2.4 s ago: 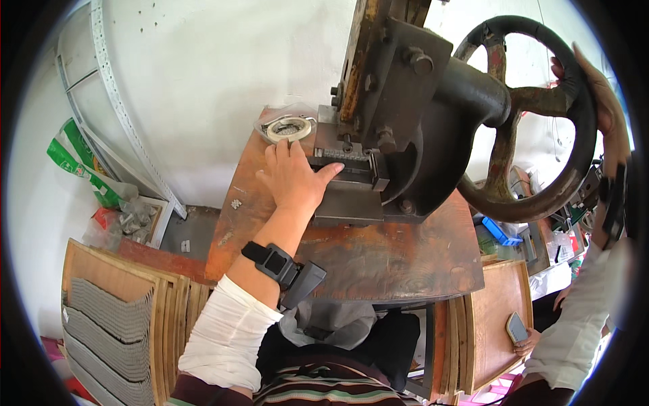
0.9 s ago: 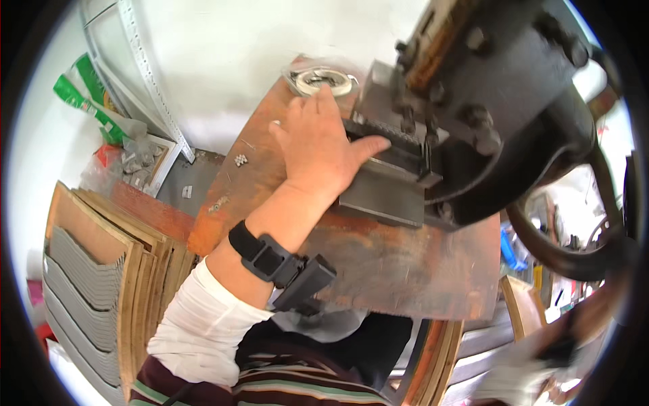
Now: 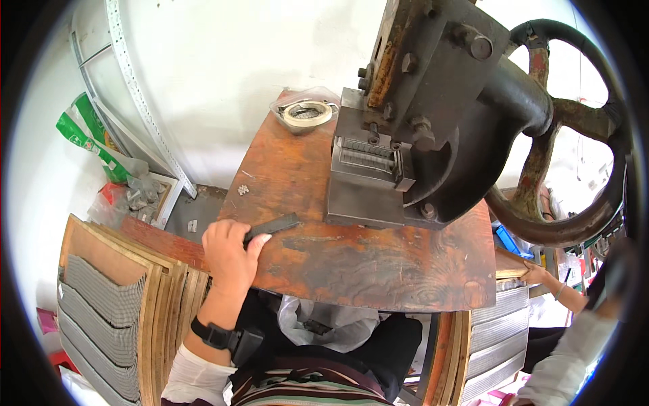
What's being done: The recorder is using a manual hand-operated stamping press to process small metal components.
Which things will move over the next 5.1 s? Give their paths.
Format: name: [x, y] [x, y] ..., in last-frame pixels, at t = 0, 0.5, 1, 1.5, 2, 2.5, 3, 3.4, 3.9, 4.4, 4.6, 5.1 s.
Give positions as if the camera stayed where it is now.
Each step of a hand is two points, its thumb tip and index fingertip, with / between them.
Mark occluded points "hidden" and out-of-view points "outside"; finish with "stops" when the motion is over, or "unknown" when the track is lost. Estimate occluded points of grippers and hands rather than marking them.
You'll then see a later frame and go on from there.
flat dark metal bar: [270, 227] [273, 243] stops
bundle of metal link strips: [366, 154] [367, 162] [358, 161] [341, 276] [344, 274] [342, 275] [352, 249] [315, 300] hidden hidden hidden hidden
left hand: [268, 235]/[249, 222] [363, 176]/[346, 140] [367, 171]/[349, 152] [343, 291]/[337, 269] [345, 290]/[337, 270] [342, 288]/[334, 269] [349, 258]/[349, 251] [295, 278]/[330, 288] [327, 330]/[316, 312] [81, 272]/[79, 270] [78, 264]/[75, 261] [82, 270]/[79, 265]

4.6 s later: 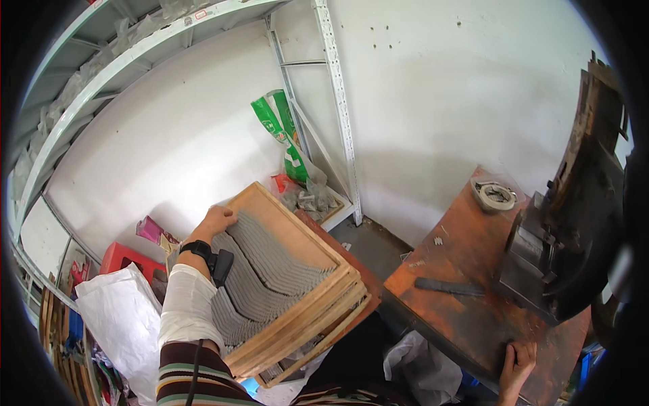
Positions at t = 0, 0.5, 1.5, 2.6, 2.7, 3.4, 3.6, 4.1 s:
flat dark metal bar: [449, 287] [449, 287] [449, 287] [449, 287] [449, 287] [464, 287] [468, 287] [522, 254]
bundle of metal link strips: hidden [233, 221] [227, 208] [495, 309] [503, 300] [527, 245] stops
left hand: [235, 218]/[231, 214] [235, 225]/[232, 219] [234, 210]/[229, 208] [483, 313]/[494, 289] [490, 304]/[501, 278] [517, 244]/[517, 222] [461, 280]/[459, 255] [499, 256]/[488, 243]
right hand: [512, 349]/[512, 349] [513, 343]/[515, 342] [514, 353]/[516, 352] [496, 327]/[511, 304] [503, 318]/[519, 296] [536, 262]/[544, 260] [545, 261]/[545, 261] [545, 266]/[546, 262]

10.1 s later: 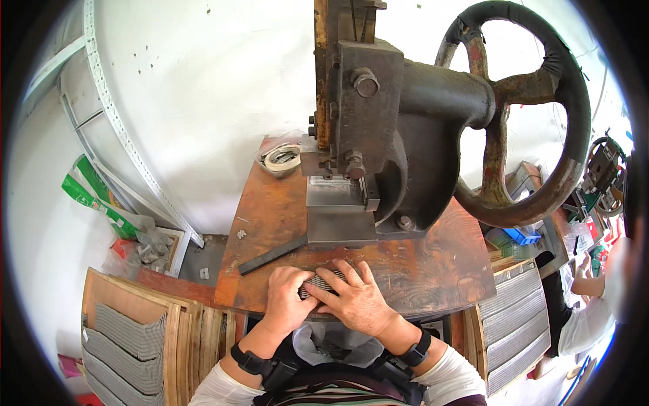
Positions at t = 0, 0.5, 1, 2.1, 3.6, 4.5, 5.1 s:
bundle of metal link strips: [319, 284] [320, 283] [320, 284] [332, 280] [337, 282] [316, 267] [333, 278]
right hand: [322, 312]/[310, 287] [324, 307]/[325, 275] [341, 292]/[340, 269] [344, 289]/[344, 263] [343, 274]/[340, 261] outside [413, 402]/[416, 393]

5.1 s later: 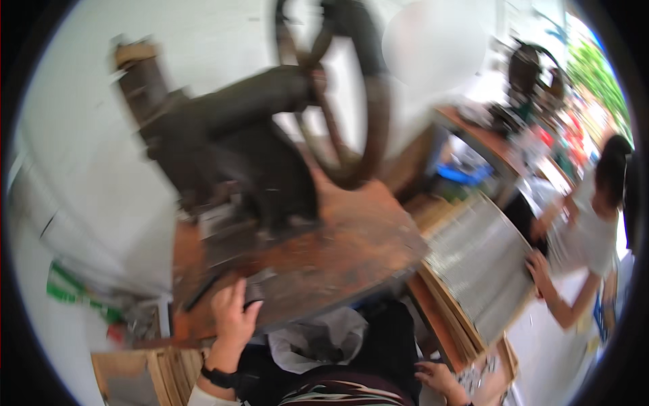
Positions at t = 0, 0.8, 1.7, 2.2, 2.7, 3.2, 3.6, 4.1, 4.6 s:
bundle of metal link strips: [253, 292] [237, 299] stops
roll of masking tape: [189, 215] [189, 215] [106, 239] [260, 321] [256, 285] [259, 304] [270, 313] [288, 298] [344, 312]
left hand: [257, 305]/[242, 283] [204, 247]/[193, 236] [126, 238]/[126, 233] [285, 354]/[277, 343] [263, 319]/[265, 305] [256, 344]/[268, 331] [271, 339]/[285, 313] [280, 332]/[288, 309] [329, 343]/[335, 323]
right hand: [414, 377]/[415, 367] [318, 275]/[311, 265] [312, 277]/[306, 269] [286, 317]/[266, 286] [283, 264]/[274, 246] [278, 286]/[265, 256] [289, 294]/[271, 287] [302, 285]/[296, 261] [368, 300]/[374, 277]

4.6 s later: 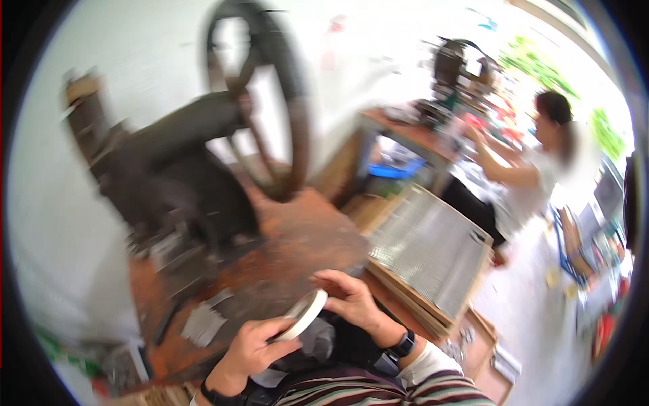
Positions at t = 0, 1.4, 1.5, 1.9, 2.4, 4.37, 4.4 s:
roll of masking tape: [301, 316] [247, 308] [248, 307] [256, 313] [268, 312] [240, 311] [240, 311]
left hand: [296, 347]/[296, 328] [276, 339]/[267, 320] [276, 341]/[268, 321] [272, 344]/[268, 323] [280, 342]/[276, 318] [244, 344]/[240, 340] [243, 343]/[240, 338]
right hand: [321, 300]/[321, 278] [279, 322]/[275, 306] [277, 320]/[273, 301] [288, 311]/[274, 305] [290, 322]/[278, 306] [271, 330]/[262, 309] [270, 328]/[261, 307]

